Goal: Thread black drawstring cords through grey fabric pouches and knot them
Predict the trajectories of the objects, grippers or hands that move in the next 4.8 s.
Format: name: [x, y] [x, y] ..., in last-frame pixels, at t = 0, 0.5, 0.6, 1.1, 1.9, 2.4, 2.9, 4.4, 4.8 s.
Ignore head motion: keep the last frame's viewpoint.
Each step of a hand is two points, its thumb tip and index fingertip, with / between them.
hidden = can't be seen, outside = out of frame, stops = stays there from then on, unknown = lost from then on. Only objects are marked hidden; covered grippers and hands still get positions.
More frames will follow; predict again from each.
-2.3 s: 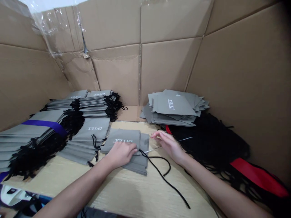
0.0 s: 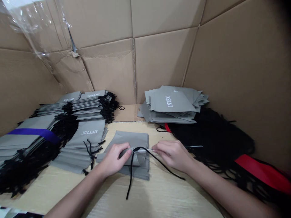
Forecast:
grey fabric pouch: [127, 159] [127, 158] [127, 158] [127, 158] [127, 158] [129, 153] stops
left hand: [132, 150]/[126, 158] [131, 150]/[125, 156] [131, 150]/[125, 157] [132, 151]/[125, 158] [132, 153]/[130, 157] [133, 150]/[130, 152] [130, 147]/[130, 150] [127, 145]/[129, 153] [126, 144]/[128, 152]

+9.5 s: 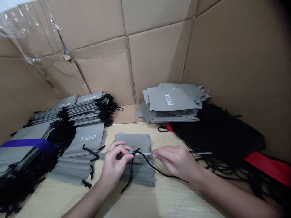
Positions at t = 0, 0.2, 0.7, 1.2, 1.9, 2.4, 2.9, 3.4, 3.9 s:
left hand: [130, 152]/[128, 157] [129, 152]/[132, 157] [130, 150]/[128, 157] [126, 148]/[131, 152] [127, 148]/[131, 157] [127, 148]/[130, 159] [128, 148]/[128, 159] [133, 153]/[133, 156] [131, 156]/[134, 161]
right hand: [156, 154]/[154, 157] [156, 154]/[153, 158] [155, 154]/[153, 157] [154, 154]/[152, 158] [159, 154]/[153, 158] [158, 155]/[154, 160] [160, 155]/[155, 160] [156, 155]/[156, 160] [156, 159]/[158, 167]

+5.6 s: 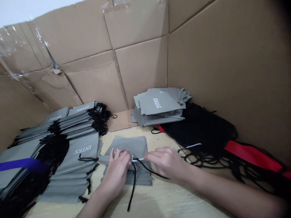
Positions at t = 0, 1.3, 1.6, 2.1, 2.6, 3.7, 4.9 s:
grey fabric pouch: [130, 163] [122, 164] [120, 167] [118, 166] [120, 163] [126, 150] [128, 156]
black drawstring cord: [136, 160] [138, 164] [144, 182] [147, 180] [148, 180] [151, 168] [162, 171]
long metal threading needle: [166, 153] [148, 159] [143, 161] [145, 161] [143, 159] [129, 149] [129, 155]
left hand: [128, 160]/[132, 164] [127, 161]/[128, 167] [133, 163]/[133, 168] [135, 164]/[133, 168] [134, 163]/[134, 160] [102, 146]/[102, 147] [103, 146]/[105, 152]
right hand: [153, 157]/[146, 161] [149, 157]/[150, 164] [145, 162]/[144, 162] [150, 158]/[151, 168] [147, 158]/[152, 166] [147, 150]/[156, 160] [146, 152]/[150, 157]

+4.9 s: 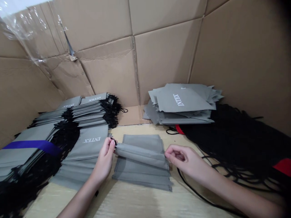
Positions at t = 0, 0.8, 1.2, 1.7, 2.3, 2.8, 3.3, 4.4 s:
grey fabric pouch: [142, 155] [146, 155] [147, 151] [149, 150] [148, 151] stops
black drawstring cord: [184, 180] [188, 176] [188, 174] [189, 172] [189, 172] [189, 171] [189, 174] [188, 171]
long metal threading needle: [143, 154] [150, 152] [147, 148] [149, 147] [149, 148] [147, 147] [150, 148] [150, 150]
left hand: [115, 141]/[117, 147] [123, 146]/[119, 150] [108, 139]/[109, 144] [116, 141]/[115, 152] [114, 139]/[114, 149] [106, 136]/[105, 140] [118, 141]/[116, 137] [115, 147]/[115, 151]
right hand: [164, 155]/[168, 161] [170, 154]/[174, 156] [173, 151]/[174, 151] [173, 149]/[175, 149] [172, 150]/[174, 150] [173, 148]/[175, 149] [170, 150]/[173, 150] [169, 147]/[176, 149]

